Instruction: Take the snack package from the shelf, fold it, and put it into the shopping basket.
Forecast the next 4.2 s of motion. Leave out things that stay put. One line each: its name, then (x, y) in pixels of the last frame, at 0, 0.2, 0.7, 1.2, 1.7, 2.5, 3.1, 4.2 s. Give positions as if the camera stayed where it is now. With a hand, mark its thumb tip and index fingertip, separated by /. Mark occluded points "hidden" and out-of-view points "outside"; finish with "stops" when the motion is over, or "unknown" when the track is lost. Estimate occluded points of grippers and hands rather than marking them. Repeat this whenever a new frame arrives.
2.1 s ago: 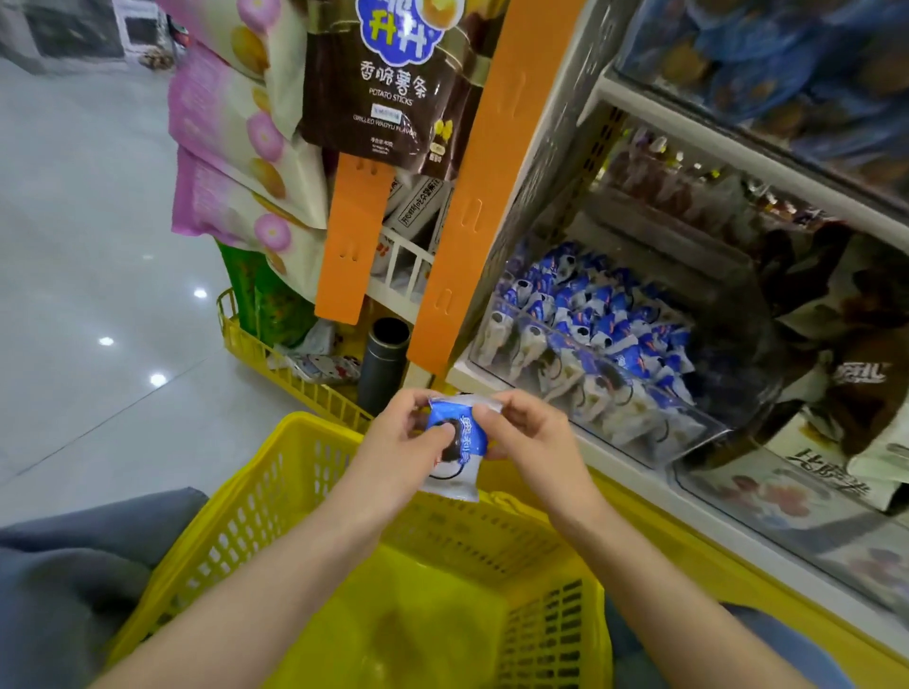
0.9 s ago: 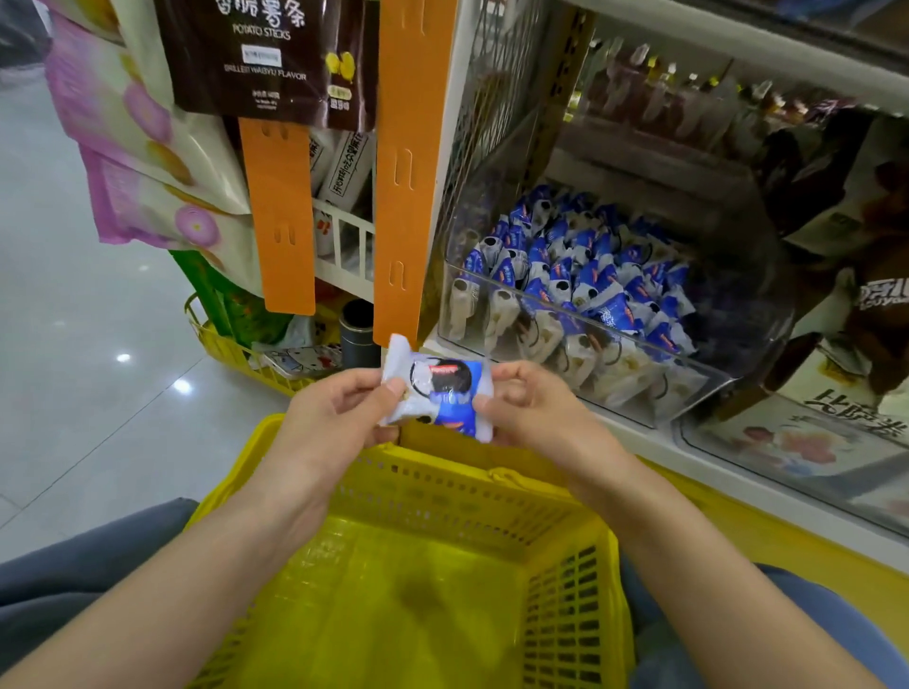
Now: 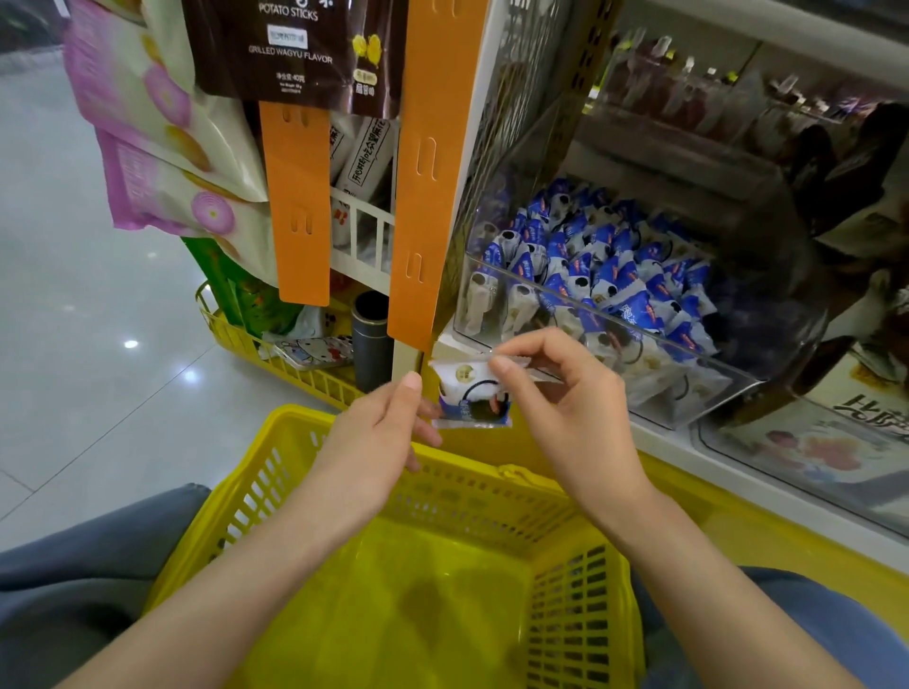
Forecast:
blue and white cookie packet: (473, 392) (443, 370) (451, 399) (450, 419) (440, 420) (445, 418) (441, 402) (465, 350)
left hand: (410, 364)/(440, 407) (402, 345)/(454, 379) (431, 384)/(448, 366) (465, 424)/(449, 366) (450, 413)/(444, 370) (417, 401)/(440, 364) (469, 402)/(466, 380) (466, 344)/(473, 331)
right hand: (493, 359)/(488, 355) (469, 398)/(464, 392) (491, 365)/(482, 359) (458, 395)/(448, 394) (449, 407)/(430, 391) (429, 432)/(423, 384) (414, 439)/(444, 374) (543, 274)/(544, 281)

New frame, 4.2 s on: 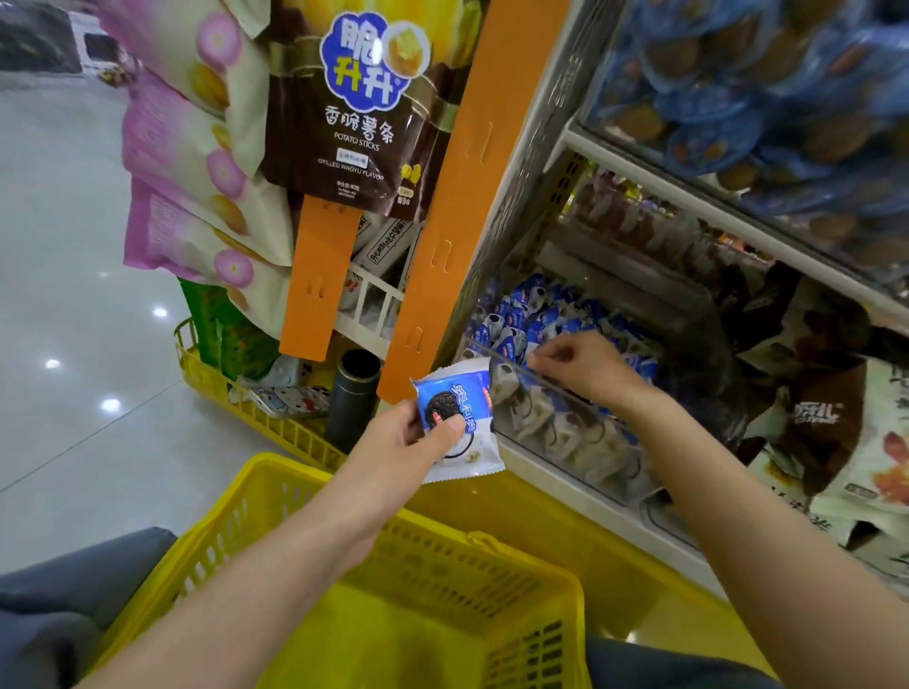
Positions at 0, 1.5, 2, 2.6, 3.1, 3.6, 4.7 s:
blue and white cookie packet: (459, 419) (550, 360) (533, 371) (519, 375) hidden hidden hidden
blue and white cookie packet: hidden (451, 437) (455, 434) (454, 431) (463, 467) (450, 538) (456, 540)
left hand: (462, 414)/(466, 402) (462, 422)/(460, 421) (461, 415)/(457, 409) (461, 410)/(453, 403) (466, 450)/(466, 434) (456, 480)/(457, 501) (452, 492)/(458, 511)
right hand: (524, 356)/(524, 362) (575, 329)/(568, 354) (521, 349)/(551, 365) (510, 340)/(524, 357) (500, 401)/(497, 388) (454, 486)/(458, 497) (453, 500)/(450, 496)

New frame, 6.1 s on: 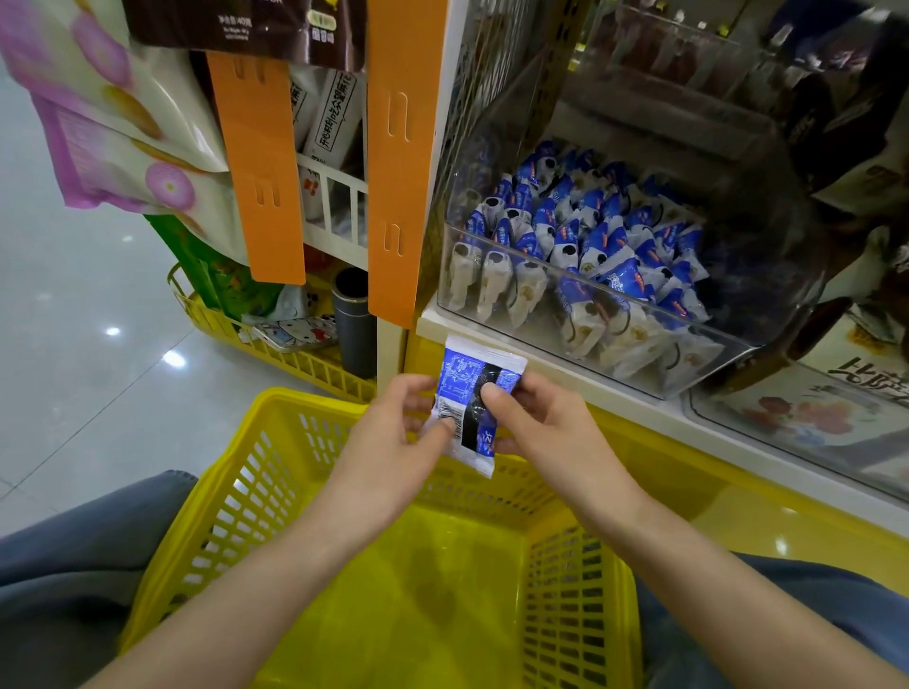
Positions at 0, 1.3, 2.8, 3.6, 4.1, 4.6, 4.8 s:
blue and white cookie packet: (473, 402) (447, 404) (495, 352) (505, 362) (634, 185) (589, 268) (573, 276)
blue and white cookie packet: hidden hidden hidden hidden (506, 365) (489, 346) (488, 346)
left hand: (451, 412)/(450, 378) (419, 387)/(461, 386) (488, 341)/(500, 330) (501, 344)/(540, 361) (509, 358)/(514, 331) (492, 331)/(490, 305) (493, 329)/(489, 302)
right hand: (479, 386)/(469, 374) (449, 410)/(443, 359) (571, 238)/(571, 249) (534, 312)/(511, 338) (668, 136)/(652, 151) (586, 250)/(620, 259) (560, 266)/(599, 276)

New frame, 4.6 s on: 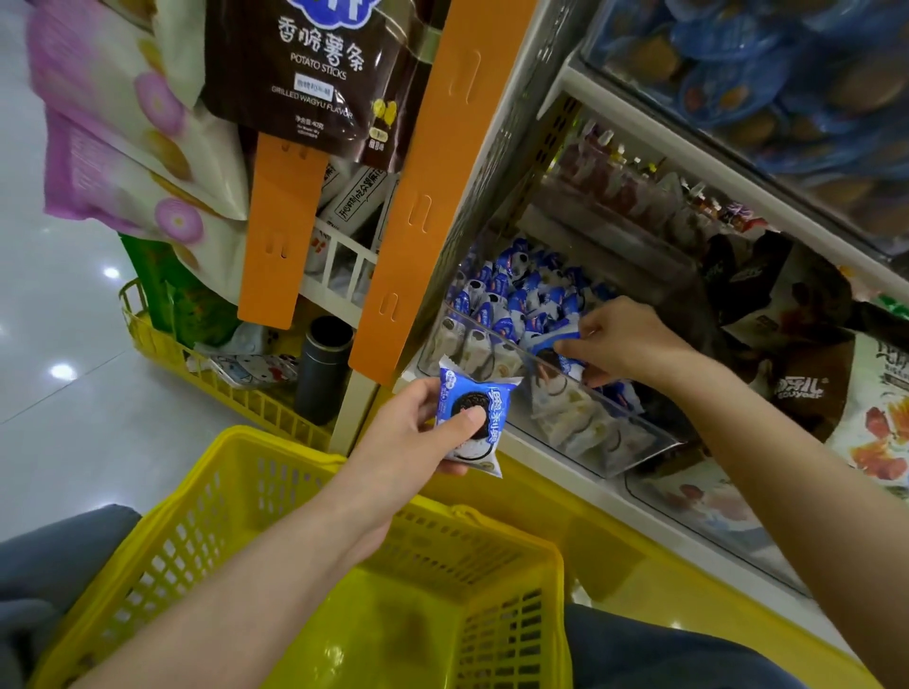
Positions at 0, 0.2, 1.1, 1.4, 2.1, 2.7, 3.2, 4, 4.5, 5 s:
blue and white cookie packet: (473, 416) (473, 417) (464, 454) (455, 473) (451, 491) (452, 455) (456, 508) (473, 452) (440, 437) (463, 461)
left hand: (478, 404)/(477, 380) (479, 403)/(477, 378) (476, 446)/(469, 426) (465, 475)/(465, 448) (447, 430)/(445, 463) (431, 422)/(441, 421) (450, 449)/(456, 472) (430, 436)/(429, 454) (427, 430)/(445, 428) (471, 463)/(461, 418)
right hand: (552, 340)/(579, 353) (529, 349)/(562, 364) (481, 419)/(474, 413) (471, 445)/(468, 453) (455, 455)/(449, 445) (462, 482)/(455, 464) (460, 445)/(453, 459) (491, 434)/(486, 432) (468, 444)/(462, 425) (460, 455)/(463, 446)

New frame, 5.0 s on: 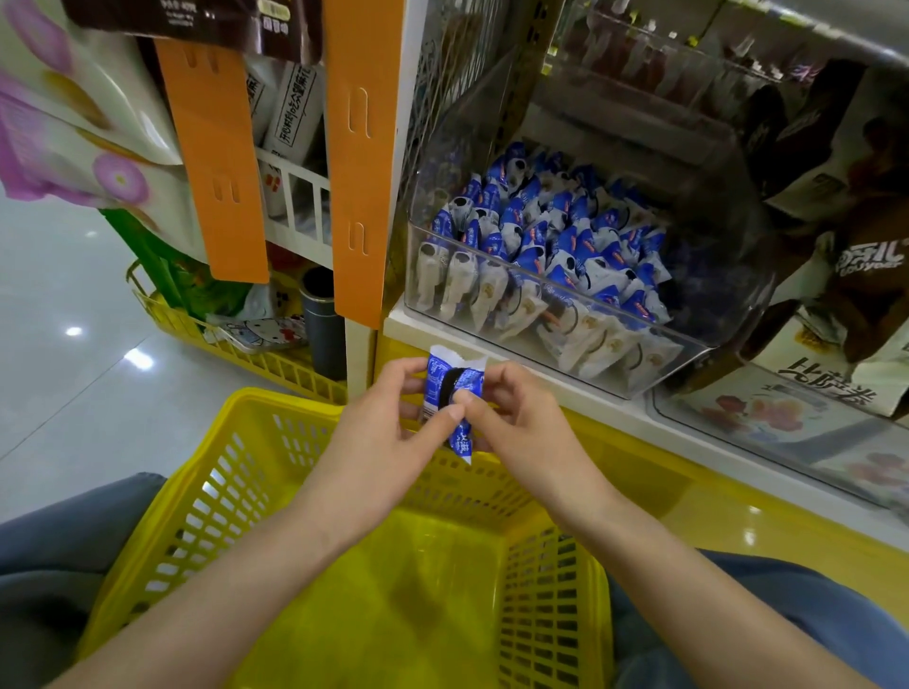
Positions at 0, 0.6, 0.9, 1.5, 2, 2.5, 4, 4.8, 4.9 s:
blue and white cookie packet: (454, 398) (433, 393) (448, 395) (463, 362) (454, 350) (457, 352) (612, 237) (583, 303) (567, 304)
blue and white cookie packet: hidden hidden hidden hidden hidden (494, 261) (449, 351) (471, 367) (469, 365)
left hand: (462, 399)/(448, 352) (410, 373)/(439, 369) (453, 374)/(467, 369) (464, 351)/(462, 327) (452, 333)/(446, 312) (438, 307)/(469, 319) (461, 316)/(476, 289) (486, 333)/(494, 319) (481, 330)/(493, 316)
right hand: (452, 391)/(454, 382) (452, 373)/(431, 356) (448, 384)/(465, 350) (598, 223)/(589, 219) (545, 311)/(557, 278) (508, 294)/(519, 239) (608, 222)/(626, 213) (554, 288)/(572, 294) (541, 272)/(560, 291)

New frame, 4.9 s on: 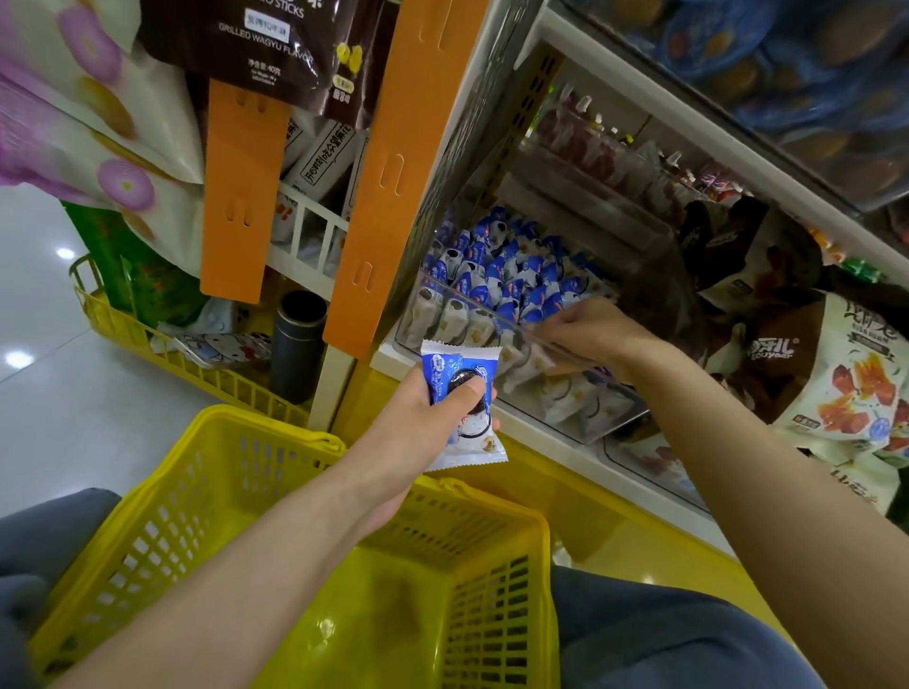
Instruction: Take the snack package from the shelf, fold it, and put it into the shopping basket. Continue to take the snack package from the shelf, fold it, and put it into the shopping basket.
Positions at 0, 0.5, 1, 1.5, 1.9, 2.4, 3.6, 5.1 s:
blue and white cookie packet: (463, 403) (463, 427) (452, 468) (470, 476) (481, 470) (499, 571) (423, 631) (387, 594)
left hand: (479, 373)/(486, 361) (467, 394)/(470, 389) (450, 444)/(447, 432) (441, 440)/(441, 449) (447, 450)/(444, 463) (475, 543)/(485, 532) (438, 559)/(434, 522) (501, 317)/(494, 324)
right hand: (521, 325)/(534, 343) (531, 343)/(523, 337) (458, 432)/(450, 432) (471, 419)/(463, 433) (478, 432)/(472, 438) (507, 513)/(501, 522) (550, 557)/(543, 541) (559, 343)/(560, 350)

